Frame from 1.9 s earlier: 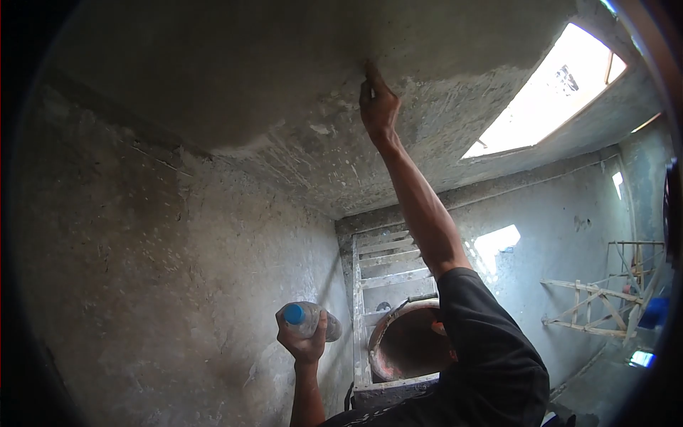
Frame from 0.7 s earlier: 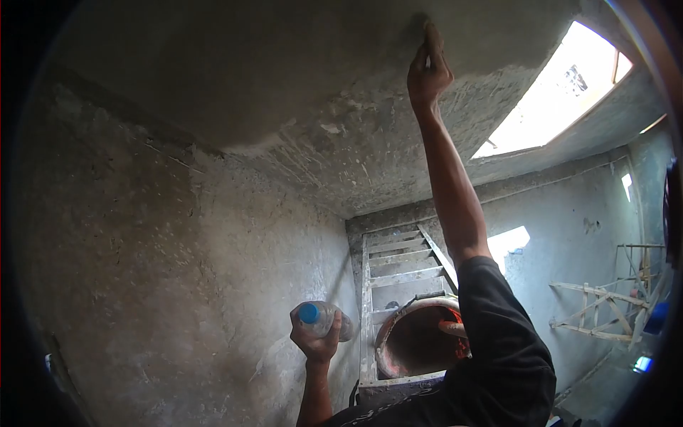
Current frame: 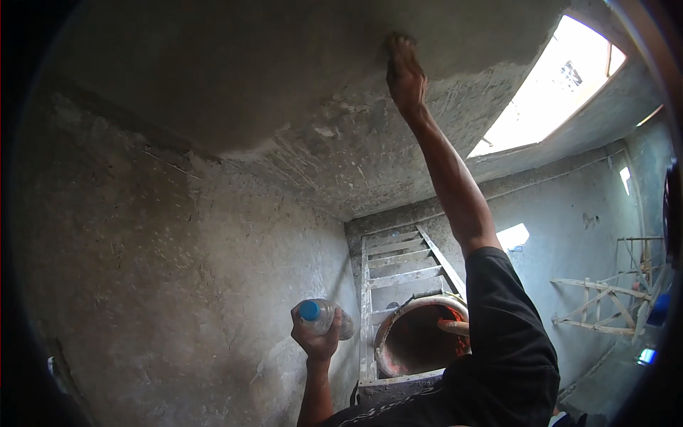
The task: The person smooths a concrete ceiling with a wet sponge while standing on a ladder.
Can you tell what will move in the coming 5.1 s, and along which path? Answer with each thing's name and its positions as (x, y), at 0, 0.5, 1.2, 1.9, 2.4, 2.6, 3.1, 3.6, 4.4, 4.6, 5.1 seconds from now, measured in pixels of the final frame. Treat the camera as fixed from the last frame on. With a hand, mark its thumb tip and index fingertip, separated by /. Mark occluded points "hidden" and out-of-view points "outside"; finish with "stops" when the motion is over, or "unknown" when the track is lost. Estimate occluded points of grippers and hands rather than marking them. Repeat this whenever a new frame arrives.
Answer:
clear plastic bottle with blue cap: (322, 318) (325, 318) (323, 320) (325, 318) (327, 319) (328, 319) (318, 330) (304, 352) stops
small cement-stained sponge: (399, 45) (399, 38) (427, 32) (409, 34) (411, 42) (390, 88) (409, 246) (422, 329) (417, 342) (423, 337) (410, 348)
left hand: (337, 311)/(315, 306) (340, 312)/(317, 307) (337, 313)/(316, 309) (345, 312)/(318, 305) (342, 312)/(320, 308) (344, 312)/(320, 307) (333, 324)/(308, 317) (320, 347)/(295, 341) stops
right hand: (401, 56)/(396, 37) (398, 50)/(405, 29) (424, 40)/(432, 30) (408, 41)/(410, 28) (411, 50)/(413, 35) (395, 95)/(394, 83) (416, 247)/(406, 239) (416, 333)/(416, 333) (410, 344)/(410, 343) (417, 339)/(417, 336) (413, 349)/(406, 352)

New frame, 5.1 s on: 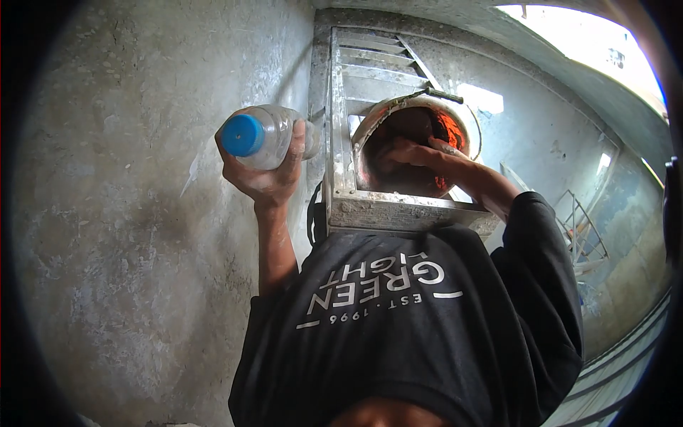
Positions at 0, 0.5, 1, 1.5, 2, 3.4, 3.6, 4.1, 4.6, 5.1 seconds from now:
clear plastic bottle with blue cap: (267, 137) (265, 134) (285, 103) (275, 87) (278, 85) (248, 102) (239, 98) (251, 94) (251, 117) (270, 163)
small cement-stained sponge: (384, 158) (392, 144) outside hidden hidden hidden hidden hidden outside (415, 164)
left hand: (303, 128)/(251, 114) (303, 128)/(248, 116) (331, 99)/(277, 74) (313, 77)/(264, 63) (316, 76)/(269, 64) (276, 87)/(234, 84) (266, 84)/(226, 82) (279, 81)/(238, 75) (287, 108)/(236, 96) (303, 154)/(248, 138)
right hand: (387, 160)/(377, 162) (395, 145)/(389, 140) outside unknown

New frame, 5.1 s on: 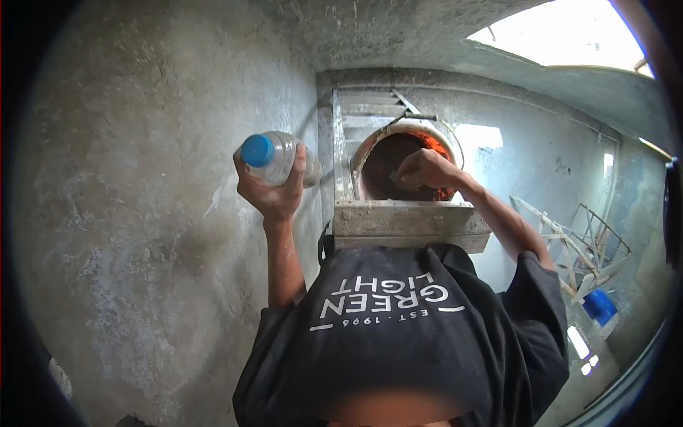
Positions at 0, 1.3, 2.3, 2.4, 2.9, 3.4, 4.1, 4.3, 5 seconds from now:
clear plastic bottle with blue cap: (277, 158) (269, 153) (276, 145) (274, 142) (259, 132) (253, 137) stops
small cement-stained sponge: (406, 178) hidden (368, 126) (351, 98) outside outside outside outside outside
left hand: (301, 149)/(262, 141) (302, 147)/(259, 136) (298, 136)/(265, 131) (300, 135)/(262, 126) (282, 125)/(248, 119) (276, 129)/(243, 123) (275, 132)/(241, 127) (278, 130)/(245, 125) (276, 128)/(244, 122)
right hand: (407, 177)/(405, 175) (403, 189)/(403, 187) (381, 128)/(375, 123) (362, 92)/(358, 91) outside outside outside outside outside

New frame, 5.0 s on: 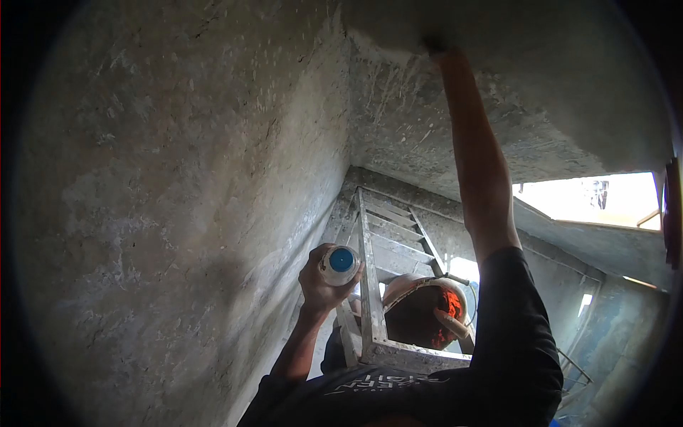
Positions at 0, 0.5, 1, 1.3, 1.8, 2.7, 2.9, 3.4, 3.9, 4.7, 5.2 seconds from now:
clear plastic bottle with blue cap: (339, 265) (333, 266) (333, 265) (334, 265) (338, 265) (343, 264) (344, 264) (344, 264) (344, 264) (360, 292) (353, 296)
small cement-stained sponge: (433, 45) (429, 47) (435, 48) (459, 48) (480, 44) (472, 58) (497, 58) (491, 51) (494, 44) (418, 315) (409, 316)
right hand: (452, 35)/(446, 24) (448, 31)/(441, 20) (473, 35)/(465, 25) (472, 43)/(462, 33) (482, 57)/(473, 49) (503, 50)/(497, 40) (504, 54)/(499, 44) (501, 50)/(494, 39) (495, 35)/(491, 26) (414, 319)/(415, 314) (401, 317)/(398, 318)

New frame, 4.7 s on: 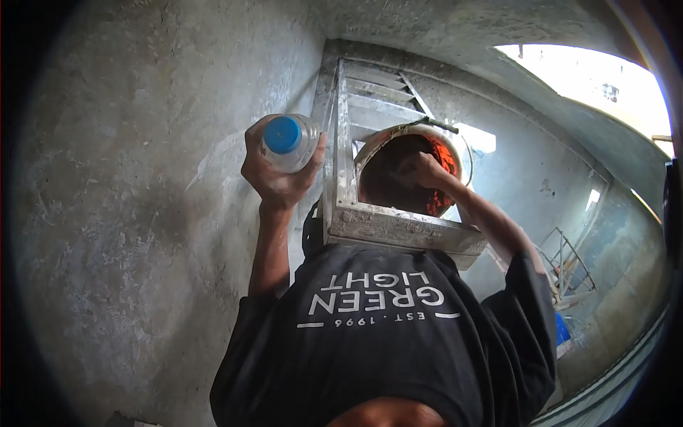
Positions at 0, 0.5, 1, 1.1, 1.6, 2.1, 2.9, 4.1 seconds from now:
clear plastic bottle with blue cap: (290, 142) (284, 149) (279, 149) (282, 148) (282, 145) (305, 130) (285, 106) (283, 115)
small cement-stained sponge: (404, 175) (397, 179) (391, 182) (390, 182) (388, 186) (411, 82) outside outside
left hand: (322, 143)/(280, 122) (321, 147)/(276, 125) (318, 146)/(271, 126) (319, 146)/(273, 126) (317, 142)/(276, 125) (337, 131)/(300, 107) (316, 106)/(278, 86) (314, 114)/(273, 94)
right hand: (400, 180)/(401, 175) (392, 182)/(389, 183) (394, 187)/(386, 184) (392, 187)/(386, 185) (392, 188)/(383, 188) (420, 83)/(415, 80) unknown

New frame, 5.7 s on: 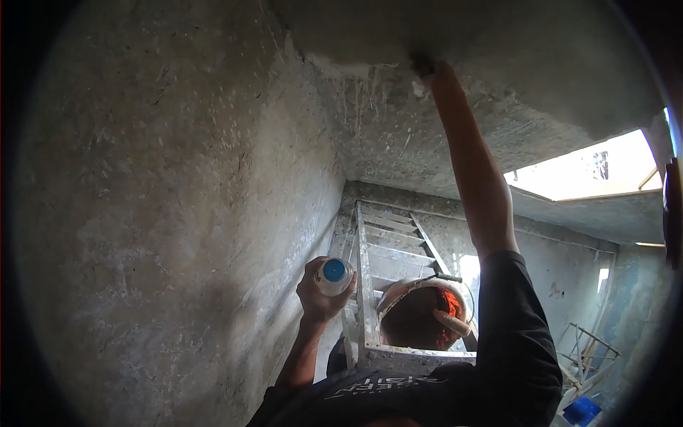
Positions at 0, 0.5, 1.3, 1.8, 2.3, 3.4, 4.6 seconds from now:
clear plastic bottle with blue cap: (334, 275) (330, 276) (329, 277) (324, 277) (324, 275) (437, 307) (464, 327)
small cement-stained sponge: (424, 66) (423, 67) hidden hidden hidden (470, 283) hidden
left hand: (354, 276)/(327, 260) (351, 278)/(324, 261) (350, 277)/(322, 260) (345, 275)/(318, 261) (345, 276)/(317, 260) (436, 322)/(434, 294) (478, 326)/(475, 310)
right hand: (438, 31)/(429, 26) (439, 45)/(430, 39) unknown

